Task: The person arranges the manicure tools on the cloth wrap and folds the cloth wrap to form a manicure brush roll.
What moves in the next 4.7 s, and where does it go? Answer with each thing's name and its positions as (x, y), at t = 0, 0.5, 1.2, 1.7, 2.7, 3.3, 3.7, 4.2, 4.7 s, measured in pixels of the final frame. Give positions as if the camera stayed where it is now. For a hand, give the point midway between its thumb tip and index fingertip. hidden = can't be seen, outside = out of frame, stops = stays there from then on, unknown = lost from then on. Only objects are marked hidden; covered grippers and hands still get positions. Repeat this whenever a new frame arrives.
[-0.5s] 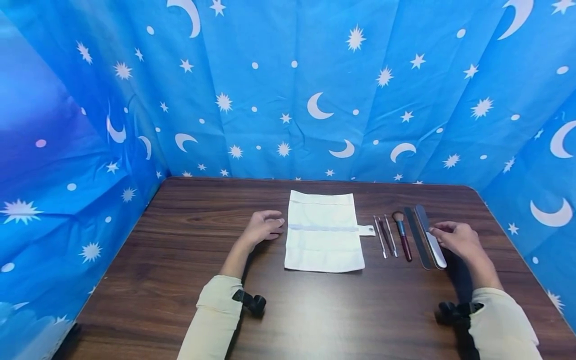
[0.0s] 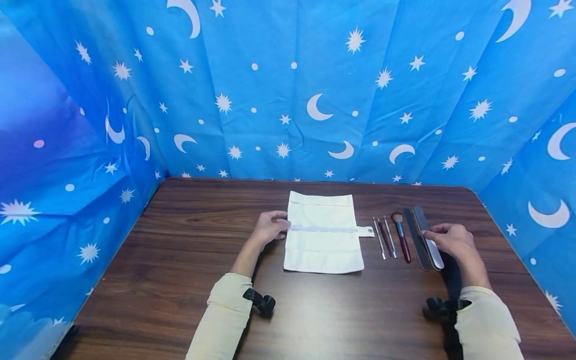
gray and white nail buffer: (428, 236) (428, 236) (429, 228) (414, 219) (365, 215) (339, 209) (322, 204) (313, 201) (313, 199)
right hand: (434, 232) (433, 235) (436, 225) (417, 215) (367, 210) (341, 207) (327, 202) (319, 198) (319, 198)

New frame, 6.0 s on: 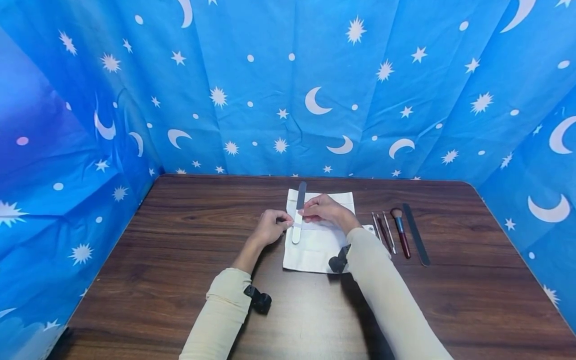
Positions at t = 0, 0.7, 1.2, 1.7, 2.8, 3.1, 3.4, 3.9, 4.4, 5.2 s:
gray and white nail buffer: (299, 212) (299, 214) (299, 214) (298, 215) (297, 226) stops
left hand: (296, 223) (296, 222) (296, 222) (296, 222) (296, 222) (296, 221) (296, 222) (291, 217) (306, 222) (309, 227)
right hand: (305, 213) (304, 211) (306, 201) (306, 199) (304, 214) (304, 215) (303, 216) (312, 212) (340, 207) (408, 209)

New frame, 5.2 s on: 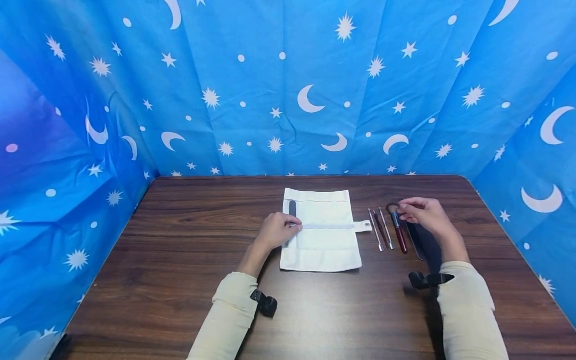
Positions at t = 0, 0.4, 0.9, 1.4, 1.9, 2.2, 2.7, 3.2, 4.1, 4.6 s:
black nail file: (412, 233) (412, 233) (410, 229) (410, 230) (411, 228) (412, 230) (410, 228) (412, 224) (372, 215) (335, 211)
right hand: (403, 205) (416, 216) (411, 224) (411, 223) (413, 221) (413, 222) (413, 222) (413, 215) (372, 205) (341, 203)

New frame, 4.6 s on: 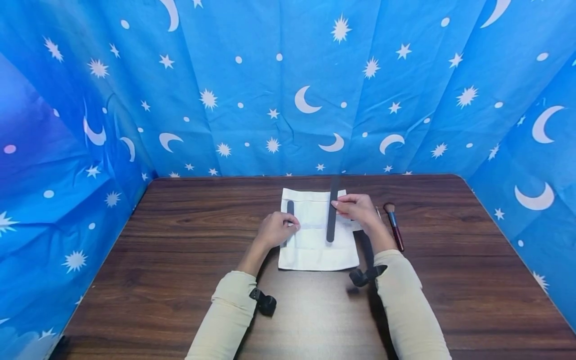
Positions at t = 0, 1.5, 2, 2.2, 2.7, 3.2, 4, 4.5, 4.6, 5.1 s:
black nail file: (332, 210) (318, 201) (311, 207) (309, 213) (305, 223) (305, 224) (305, 225) (305, 229) stops
right hand: (338, 202) (327, 195) (318, 203) (315, 207) (311, 219) (311, 221) (311, 205) (310, 210) stops

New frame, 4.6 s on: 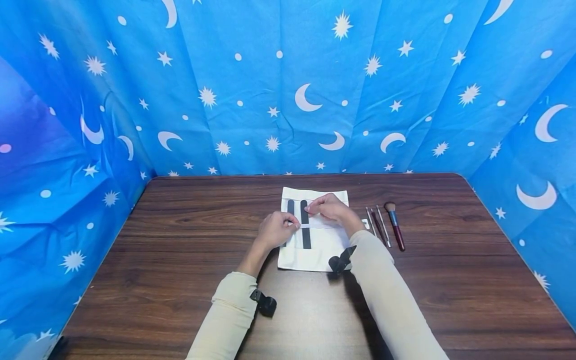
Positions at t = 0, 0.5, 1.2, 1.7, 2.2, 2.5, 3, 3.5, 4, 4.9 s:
red-handled brush: (394, 225) (394, 225) (394, 225) (394, 225) (394, 225) (394, 225) (394, 225) (395, 226) (395, 226) (387, 215)
left hand: (303, 225) (303, 225) (315, 222) (319, 225) stops
right hand: (310, 210) (311, 209) (315, 203) (321, 200) (357, 194) (388, 193) (402, 207) (397, 216) (397, 218) (388, 205)

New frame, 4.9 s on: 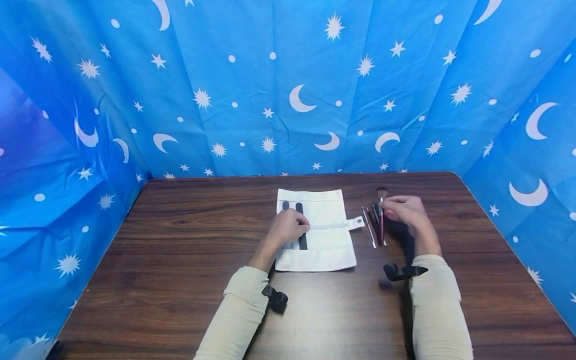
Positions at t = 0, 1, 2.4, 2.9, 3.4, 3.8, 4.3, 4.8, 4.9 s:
red-handled brush: (382, 214) (329, 205) (317, 205) (311, 205) (311, 207) (312, 214) (313, 221) stops
right hand: (383, 204) (334, 194) (323, 197) (315, 199) (315, 203) (316, 210) (317, 217) (320, 211) (325, 206)

